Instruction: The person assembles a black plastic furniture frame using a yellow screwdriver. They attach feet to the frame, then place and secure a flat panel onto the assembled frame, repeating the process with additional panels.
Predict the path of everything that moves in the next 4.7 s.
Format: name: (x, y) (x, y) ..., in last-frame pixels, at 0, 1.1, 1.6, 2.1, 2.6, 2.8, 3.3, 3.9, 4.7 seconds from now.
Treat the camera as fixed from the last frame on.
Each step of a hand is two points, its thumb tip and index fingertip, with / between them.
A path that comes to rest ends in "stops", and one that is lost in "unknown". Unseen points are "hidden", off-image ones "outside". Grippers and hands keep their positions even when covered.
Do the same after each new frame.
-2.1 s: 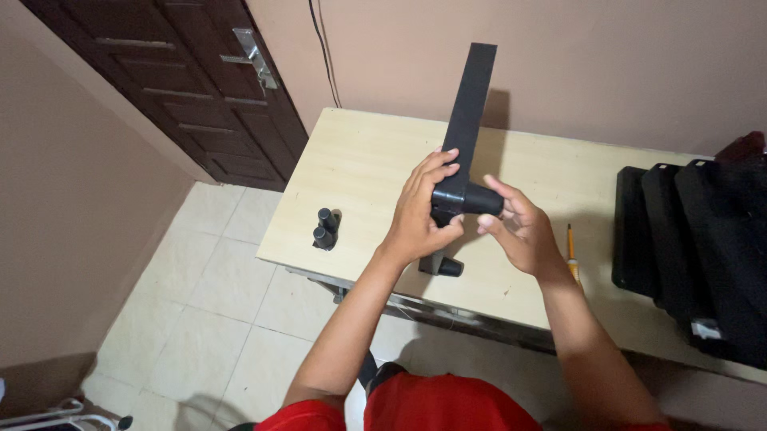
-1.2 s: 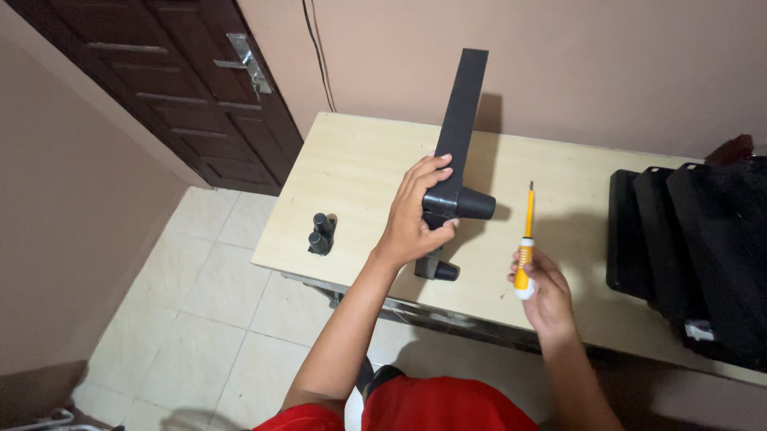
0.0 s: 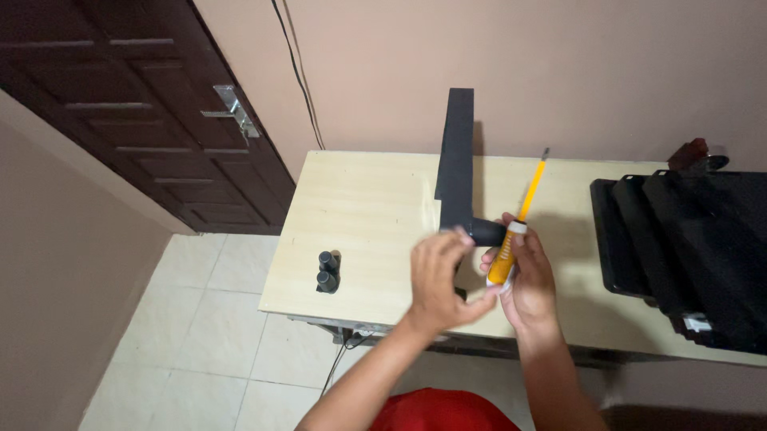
black plastic tray frame: (453, 192) (465, 200) (466, 202) (466, 204) (468, 202) (466, 201) (463, 202) (463, 200) (458, 198)
yellow screwdriver: (516, 227) (371, 242) (382, 248) (398, 237) (405, 213) (404, 211) (401, 210) (394, 213) (427, 248)
left hand: (500, 284)/(468, 238) (350, 262)/(349, 249) (355, 257)/(357, 250) (378, 222)/(374, 227) (388, 185)/(382, 193) (388, 185)/(386, 192) (387, 184)/(384, 190) (374, 192)/(370, 201) (392, 237)/(396, 247)
right hand: (521, 236)/(505, 219) (498, 238)/(499, 219) (497, 240)/(498, 222) (496, 239)/(496, 222) (497, 240)/(495, 222) (493, 241)/(489, 223) (490, 243)/(485, 223) (490, 240)/(485, 219) (505, 240)/(507, 214)

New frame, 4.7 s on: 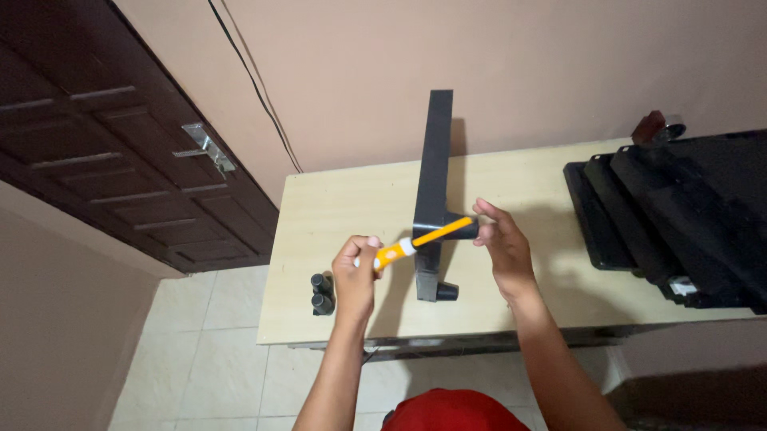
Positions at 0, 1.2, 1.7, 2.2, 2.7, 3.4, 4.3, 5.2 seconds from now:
black plastic tray frame: (431, 195) (433, 199) (418, 184) (418, 195) (420, 206) (426, 208) stops
yellow screwdriver: (409, 245) (552, 289) (550, 285) (553, 278) (547, 271) (551, 273) stops
black tapered plastic foot: (321, 304) (321, 304) (321, 304) (321, 304) (321, 304) (321, 304) (316, 298) (381, 290)
left hand: (375, 240)/(380, 250) (459, 135)/(413, 128) (432, 147)/(406, 128) (433, 230)/(403, 205) (437, 273)/(412, 260) (450, 282)/(420, 265) (338, 297)/(310, 288) (402, 310)/(385, 287)
right hand: (481, 227)/(479, 203) (549, 267)/(537, 263) (539, 274)/(546, 259) (545, 274)/(555, 259) (538, 262)/(546, 253) (514, 264)/(529, 242) (477, 274)/(481, 255) (424, 314)/(433, 271)

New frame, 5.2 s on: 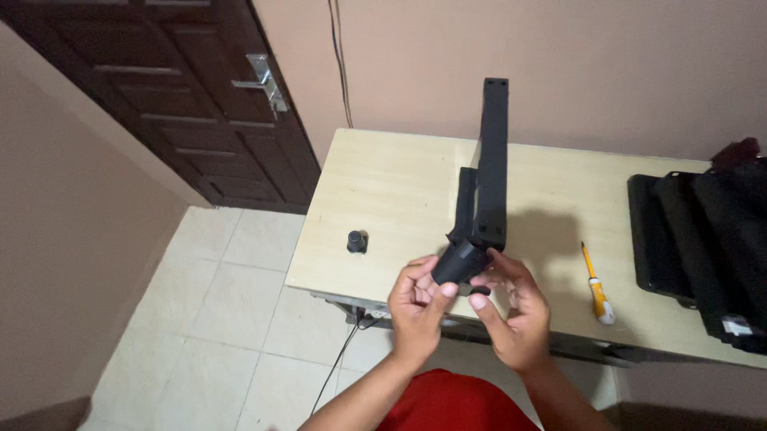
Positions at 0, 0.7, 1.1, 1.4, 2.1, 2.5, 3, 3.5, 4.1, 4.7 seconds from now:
black tapered plastic foot: (457, 262) (562, 239) (536, 239) (533, 237) (530, 238) (527, 238) (528, 240) (526, 239) (522, 237) (519, 236)
left hand: (450, 286)/(436, 261) (474, 250)/(460, 221) (476, 229)/(459, 185) (497, 247)/(470, 181) stops
right hand: (475, 295)/(492, 254) (535, 248)/(558, 226) (512, 251)/(517, 227) (510, 247)/(514, 225) (510, 251)/(510, 231) (509, 251)/(510, 228) (511, 249)/(510, 225) (509, 249)/(507, 225) stops

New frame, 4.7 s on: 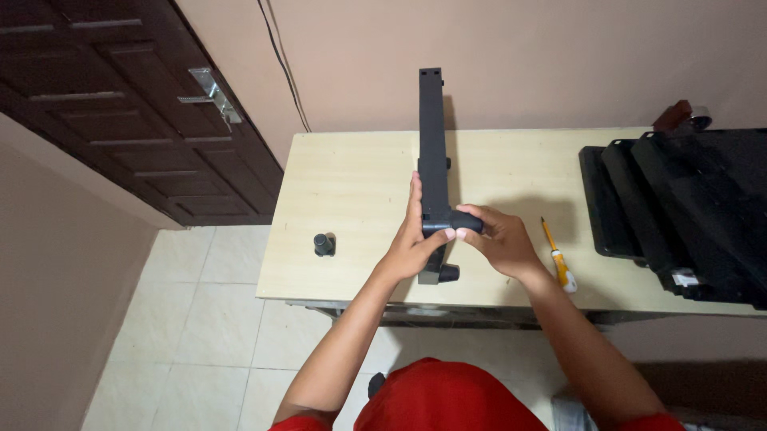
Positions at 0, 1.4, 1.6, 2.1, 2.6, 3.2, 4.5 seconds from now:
yellow screwdriver: (557, 255) (557, 255) (557, 255) (556, 256) (552, 234) (424, 252) (386, 224)
left hand: (449, 233)/(412, 174) (451, 232)/(413, 178) (451, 234)/(413, 178) (457, 235)/(419, 192) (467, 249)/(403, 202) (441, 271)/(441, 242) (365, 242)/(372, 222)
right hand: (459, 234)/(458, 209) (459, 233)/(457, 208) (467, 233)/(470, 199) (552, 269)/(566, 261) (544, 250)/(546, 245) (449, 301)/(445, 267) (453, 239)/(461, 206)

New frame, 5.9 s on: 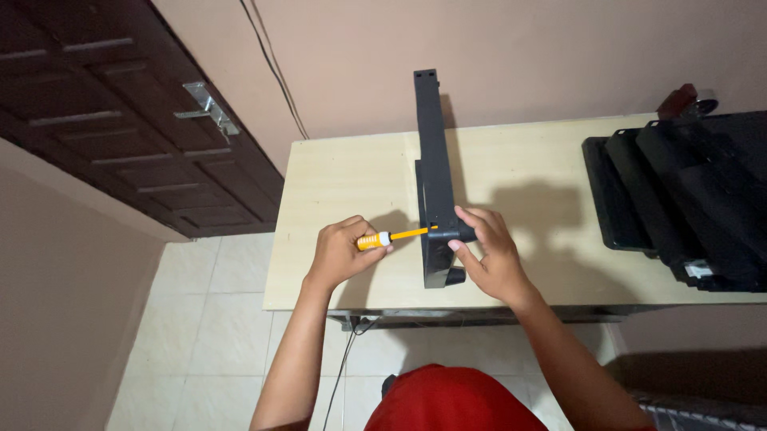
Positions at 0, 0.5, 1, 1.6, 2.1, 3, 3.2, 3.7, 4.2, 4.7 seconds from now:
black plastic tray frame: (435, 186) (433, 183) (432, 183) (435, 181) (435, 190) (428, 189) (430, 184) (418, 168) (429, 166) (431, 177)
yellow screwdriver: (388, 238) (387, 237) (386, 238) (377, 253) (395, 245) (545, 291) (538, 318) (542, 317) (527, 316) (515, 317)
black tapered plastic foot: (466, 231) (466, 231) (465, 232) (465, 228) (471, 230) (465, 225) (465, 222) (449, 254) (450, 267) (453, 268)
left hand: (389, 248)/(371, 241) (389, 245)/(372, 241) (390, 248)/(374, 244) (376, 263)/(362, 262) (388, 266)/(390, 253) (434, 133)/(391, 124) (446, 119)/(414, 113) (432, 123)/(400, 94) (446, 216)/(410, 184) (447, 240)/(413, 213)
right hand: (451, 243)/(458, 207) (450, 243)/(456, 208) (451, 243)/(456, 209) (449, 240)/(456, 205) (451, 240)/(462, 201) (557, 264)/(536, 269) (544, 296)/(528, 299) (546, 294)/(531, 298) (527, 295)/(514, 298) (513, 294)/(503, 298)

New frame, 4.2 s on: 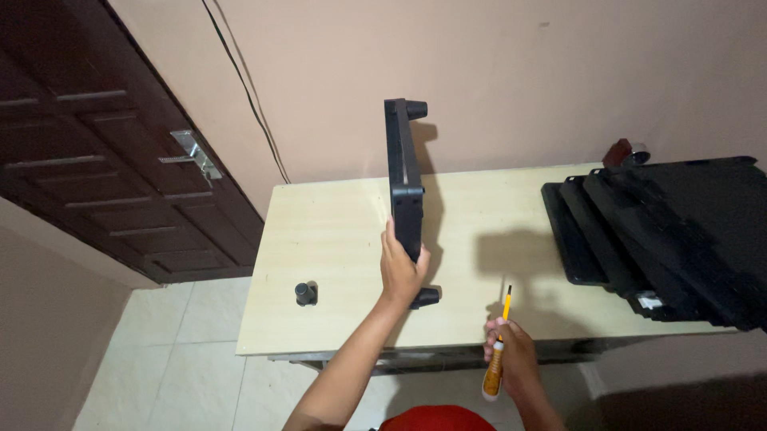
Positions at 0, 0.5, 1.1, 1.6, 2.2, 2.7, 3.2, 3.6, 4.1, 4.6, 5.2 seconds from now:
yellow screwdriver: (500, 341) (489, 344) (483, 307) (484, 286) (484, 289) (481, 296) stops
black tapered plastic foot: (304, 293) (304, 293) (304, 293) (304, 293) (311, 288) (361, 307) (448, 311) (501, 291) (517, 279) (510, 285) (467, 265)
left hand: (422, 246)/(388, 216) (423, 270)/(391, 244) (422, 285)/(393, 255) (344, 303)/(320, 281) (320, 294)/(310, 278) (349, 298)/(367, 295) (454, 315)/(445, 307) (475, 298)/(471, 282) (491, 295)/(493, 291) (488, 298)/(490, 299) (426, 290)/(414, 270)
right hand: (499, 322)/(487, 326) (486, 323)/(477, 328) (481, 301)/(482, 295) (478, 292)/(485, 276) (479, 295)/(486, 275) (483, 286)/(496, 268) (458, 320)/(448, 289) (494, 312)/(505, 281) (510, 304)/(518, 274) (504, 293)/(496, 276) (473, 275)/(473, 256)

